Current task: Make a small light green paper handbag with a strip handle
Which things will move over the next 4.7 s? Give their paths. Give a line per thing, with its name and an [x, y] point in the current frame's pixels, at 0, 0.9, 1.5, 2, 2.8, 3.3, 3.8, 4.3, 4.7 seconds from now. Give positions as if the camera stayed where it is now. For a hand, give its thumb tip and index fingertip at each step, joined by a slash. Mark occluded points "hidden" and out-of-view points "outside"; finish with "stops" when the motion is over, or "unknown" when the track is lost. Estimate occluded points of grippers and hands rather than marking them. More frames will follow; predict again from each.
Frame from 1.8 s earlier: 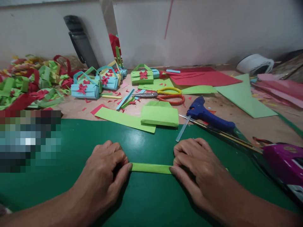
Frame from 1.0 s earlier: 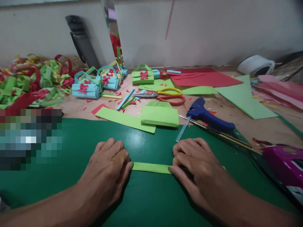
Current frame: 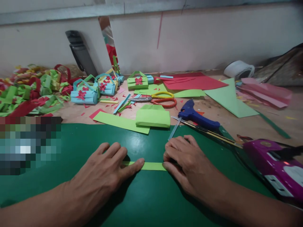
light green paper strip: [147, 166] [155, 166] [155, 151] [155, 137] [158, 143] [160, 147] [153, 144] [166, 150] [161, 136]
left hand: [124, 172]/[145, 163] [149, 174]/[146, 176] [155, 164]/[152, 171] [126, 134]/[129, 146] [159, 151]/[162, 157] [140, 144]/[141, 154] [136, 140]/[137, 138] [143, 144]/[149, 152] [128, 130]/[135, 138]
right hand: [166, 158]/[170, 167] [170, 166]/[165, 170] [172, 169]/[165, 173] [193, 141]/[185, 146] [188, 156]/[176, 156] [196, 151]/[181, 153] [193, 151]/[179, 153] [193, 154]/[178, 158] [201, 142]/[187, 145]

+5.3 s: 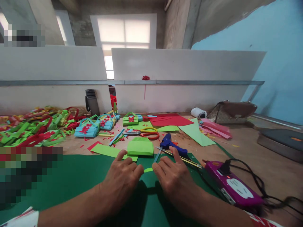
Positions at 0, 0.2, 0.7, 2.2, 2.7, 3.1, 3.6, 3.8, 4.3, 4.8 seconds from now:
light green paper strip: [148, 170] [147, 169] [145, 168] [137, 168] [116, 154] [111, 152] [106, 150] stops
light green paper strip: [112, 152] [112, 152] [112, 152] [112, 152] [112, 152] [117, 153] [127, 177] [132, 181] [141, 184] [140, 184]
left hand: [135, 168]/[138, 175] [140, 172]/[143, 179] [125, 166]/[132, 171] [109, 161]/[114, 169] [98, 149]/[99, 155] unknown
right hand: [159, 169]/[154, 172] [160, 172]/[154, 177] [164, 166]/[158, 171] [166, 165]/[160, 173] [141, 166]/[140, 165] [135, 159]/[136, 163] [161, 176]/[156, 183] [163, 180]/[155, 183] [159, 185]/[158, 194] [160, 189]/[162, 194]

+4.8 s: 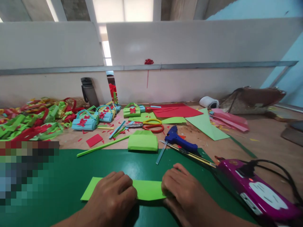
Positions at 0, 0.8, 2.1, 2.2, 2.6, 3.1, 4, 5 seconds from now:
light green paper strip: [141, 190] [140, 181] stops
right hand: [165, 190]/[168, 198] [166, 183]/[171, 196] [163, 178]/[168, 190] [163, 178]/[168, 189] [163, 178]/[168, 190] [166, 179]/[168, 190] [165, 179]/[166, 189] [160, 185]/[147, 183]

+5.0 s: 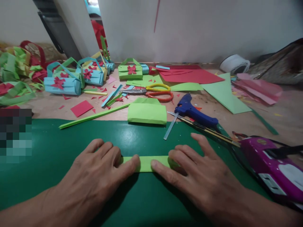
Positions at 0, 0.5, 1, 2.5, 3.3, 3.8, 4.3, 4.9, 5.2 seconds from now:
light green paper strip: [144, 164] [141, 164] [142, 165] [138, 175] stops
left hand: [121, 168]/[137, 163] [125, 177]/[142, 173] [123, 174]/[142, 173] [114, 180]/[109, 198] [105, 180]/[99, 198] [105, 179]/[101, 196] [105, 182]/[100, 193] [105, 180]/[99, 196] [105, 179]/[99, 195]
right hand: [175, 170]/[156, 164] [169, 179]/[151, 171] [217, 180]/[188, 169] [165, 167]/[171, 175] [165, 164]/[172, 174] [165, 163]/[173, 175] [167, 165]/[172, 174] stops

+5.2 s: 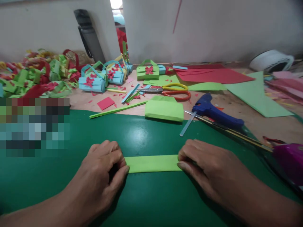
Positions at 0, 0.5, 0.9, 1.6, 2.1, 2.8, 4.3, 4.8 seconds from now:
light green paper strip: [152, 164] [151, 164] [151, 164] [157, 162] [157, 162] [155, 166] [166, 165] [176, 166]
left hand: [125, 163]/[119, 176] [125, 163]/[119, 176] [126, 161]/[120, 174] [134, 165]/[172, 167] [139, 169]/[167, 172] [117, 187]/[140, 175] [117, 188]/[130, 177] [156, 186]/[166, 175]
right hand: [181, 159]/[185, 168] [182, 159]/[186, 167] [182, 160]/[185, 167] [187, 161]/[188, 165] [186, 160]/[186, 165] [183, 161]/[183, 162] [228, 187]/[197, 175] [220, 184]/[202, 175]

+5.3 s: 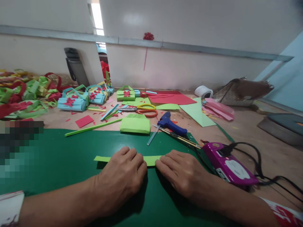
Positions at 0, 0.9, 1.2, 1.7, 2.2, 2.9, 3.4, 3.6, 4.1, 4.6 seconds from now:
light green paper strip: [146, 161] [139, 161] stops
left hand: [141, 173]/[142, 173] [125, 162]/[122, 170] [122, 158]/[117, 167] [122, 159]/[120, 167] [122, 161]/[123, 169] [123, 159]/[118, 168] [122, 159]/[117, 167] [121, 158]/[118, 166] [118, 159]/[117, 166] [121, 159]/[117, 166]
right hand: [162, 170]/[160, 172] [162, 158]/[166, 167] [162, 156]/[167, 166] [161, 157]/[165, 165] [160, 159]/[161, 166] [162, 154]/[166, 164] [162, 156]/[163, 163] stops

